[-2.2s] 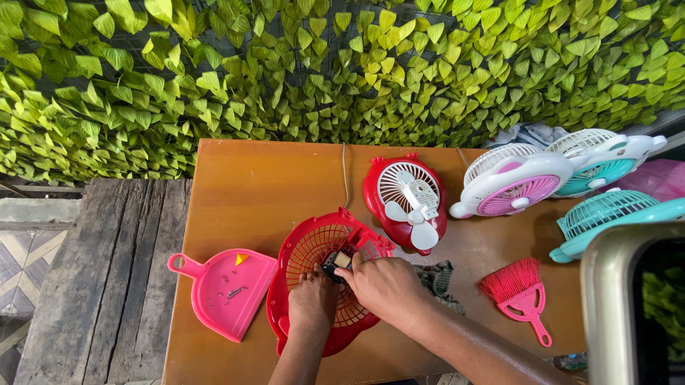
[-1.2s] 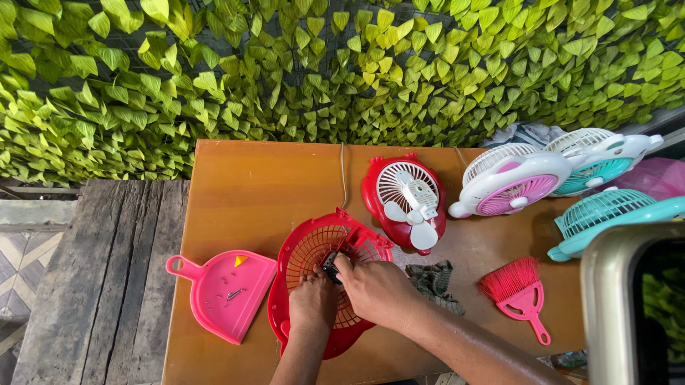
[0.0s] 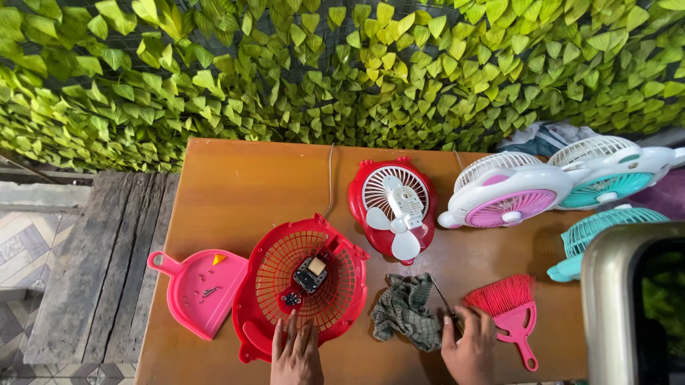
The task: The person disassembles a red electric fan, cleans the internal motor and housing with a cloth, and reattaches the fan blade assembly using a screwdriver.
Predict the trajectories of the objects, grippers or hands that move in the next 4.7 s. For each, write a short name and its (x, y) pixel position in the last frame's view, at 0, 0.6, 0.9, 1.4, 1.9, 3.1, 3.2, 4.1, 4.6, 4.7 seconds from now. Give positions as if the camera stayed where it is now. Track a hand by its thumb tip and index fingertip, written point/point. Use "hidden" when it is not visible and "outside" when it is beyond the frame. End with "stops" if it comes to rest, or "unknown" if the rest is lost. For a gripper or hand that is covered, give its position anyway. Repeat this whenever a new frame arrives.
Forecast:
grey-green checked cloth: (407, 310) (391, 308) (380, 342) (397, 341) (391, 344) (388, 334) (379, 333) (389, 353) (392, 344) (389, 345)
left hand: (311, 344)/(310, 322) (350, 354)/(343, 328) (373, 334)/(375, 323) (395, 341)/(377, 322) (378, 327)/(404, 320) (312, 369)/(324, 369) (299, 365)/(312, 362) (276, 337)/(283, 327) (300, 357)/(298, 352) (301, 349)/(302, 346)
right hand: (445, 320)/(458, 307) (416, 321)/(409, 293) (398, 350)/(392, 328) (401, 340)/(391, 316) (398, 367)/(388, 341) (404, 321)/(408, 299) (392, 339)/(392, 303) (404, 343)/(404, 309) (403, 323)/(404, 297) (399, 322)/(404, 294)

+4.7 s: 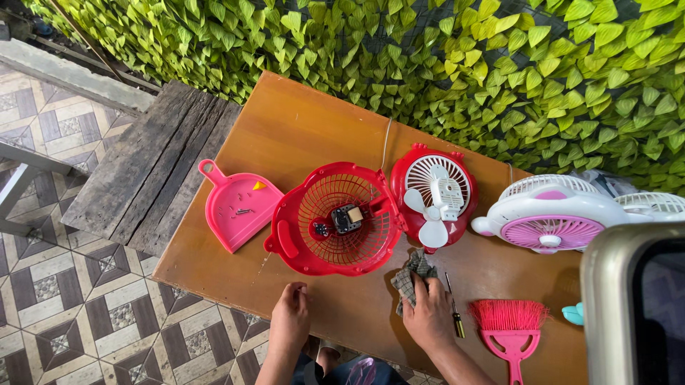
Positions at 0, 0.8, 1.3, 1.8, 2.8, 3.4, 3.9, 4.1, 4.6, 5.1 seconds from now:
white slotted motor cover: (446, 195) (445, 191) (446, 194) (429, 284) (385, 309) (377, 305) (373, 309) (365, 302) (447, 244) (446, 211)
left hand: (303, 289)/(304, 287) (297, 278)/(299, 279) (298, 279)/(301, 280) (300, 279)/(304, 278) (346, 303)/(345, 287) (346, 305)/(350, 309) (340, 324)/(339, 324) (335, 311)/(332, 315) (339, 310)/(342, 317) (264, 250)/(253, 240)
right hand: (401, 297)/(413, 274) (439, 208)/(462, 193) (437, 209)/(460, 192) (427, 310)/(451, 274) (412, 295)/(393, 308) (396, 305)/(390, 300) (391, 306)/(391, 290) (390, 303)/(394, 281) (467, 254)/(472, 247) (450, 236)/(467, 229)

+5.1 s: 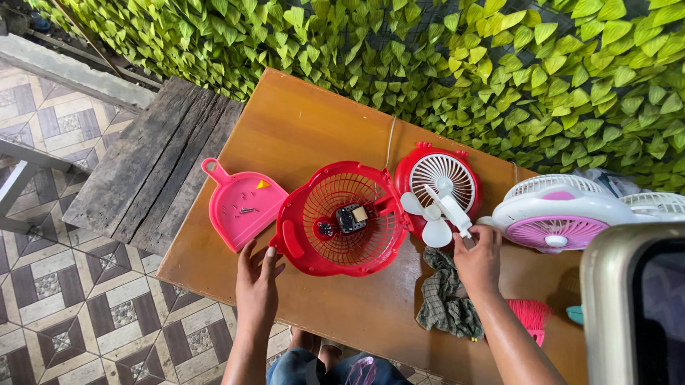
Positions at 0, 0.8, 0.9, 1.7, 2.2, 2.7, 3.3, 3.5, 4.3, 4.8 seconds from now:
red fan housing with motor: (342, 218) (346, 228) (346, 229) (352, 222) (353, 238) (352, 247) stops
grey-green checked cloth: (446, 299) (438, 292) (419, 289) (261, 250) (260, 239) (306, 194) (353, 212) (363, 236) (314, 303) (342, 293)
left hand: (269, 251)/(257, 241) (299, 273)/(307, 264) (295, 271)/(309, 266) (294, 269)/(312, 263) (305, 279)/(308, 263) (309, 285)/(312, 270) (304, 282)/(309, 272) stops
right hand: (455, 235)/(473, 229) (453, 306)/(453, 292) (451, 301)/(446, 284) (286, 263)/(288, 246) (284, 250)/(286, 232) (320, 201)/(327, 189) (366, 214)/(377, 205) (378, 228)/(392, 220) (323, 317)/(331, 299) (350, 300)/(361, 286)

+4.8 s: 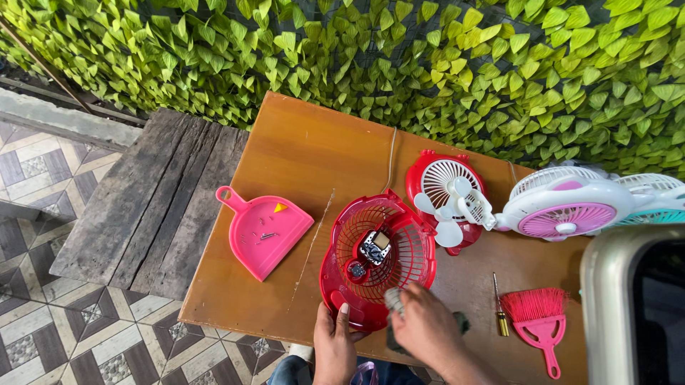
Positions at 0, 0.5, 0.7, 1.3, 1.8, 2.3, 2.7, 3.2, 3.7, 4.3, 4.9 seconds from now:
grey-green checked cloth: (397, 310) (409, 306) (371, 302) (358, 252) (336, 263) (354, 225) (398, 223) (409, 289) (368, 287) (486, 278) (468, 275)
left hand: (343, 305)/(345, 293) (348, 309)/(346, 294) (342, 307)/(344, 297) (349, 304)/(328, 289) (345, 301)/(338, 287) (338, 300)/(332, 286) (339, 297)/(338, 296) (339, 297)/(339, 297) (340, 299)/(342, 301) (327, 269)/(318, 258) (316, 284)/(309, 277)
right hand: (394, 316)/(401, 301) (399, 310)/(406, 296) (365, 311)/(369, 298) (387, 234)/(393, 234) (346, 259)/(354, 267) (387, 230)/(390, 218) (405, 255)/(404, 247) (362, 300)/(368, 299) (382, 299)/(385, 299) (462, 306)/(473, 292) (468, 237)/(476, 221)

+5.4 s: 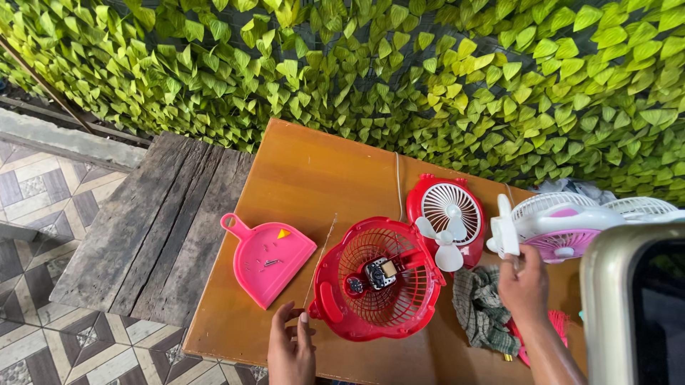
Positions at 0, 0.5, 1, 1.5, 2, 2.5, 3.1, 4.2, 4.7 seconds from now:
white slotted motor cover: (504, 229) (448, 332) (426, 334) (408, 336) (403, 271) (380, 271) (377, 274) (381, 274) (384, 272)
left hand: (306, 316)/(292, 305) (382, 340)/(376, 310) (383, 336)/(384, 336) (377, 344)/(375, 348) (322, 327)/(327, 327) (319, 327)/(324, 330) (315, 321)/(322, 326) (378, 310)/(369, 279) (364, 296)/(357, 284)
right hand: (510, 260)/(515, 254) (472, 302)/(453, 304) (446, 303)/(434, 304) (413, 366)/(415, 310) (409, 294)/(403, 248) (389, 291)/(378, 249) stops

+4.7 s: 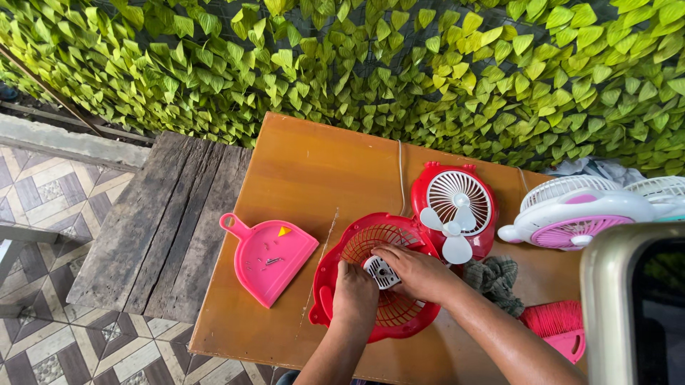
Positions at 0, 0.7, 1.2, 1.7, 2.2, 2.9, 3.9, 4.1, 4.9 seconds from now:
left hand: (362, 296)/(356, 283) (370, 291)/(362, 277) (371, 290)/(363, 279) (370, 290)/(362, 276) (372, 289)/(364, 277) (289, 296)/(278, 275) (259, 280)/(257, 266) (260, 280)/(258, 267) (279, 287)/(266, 283)

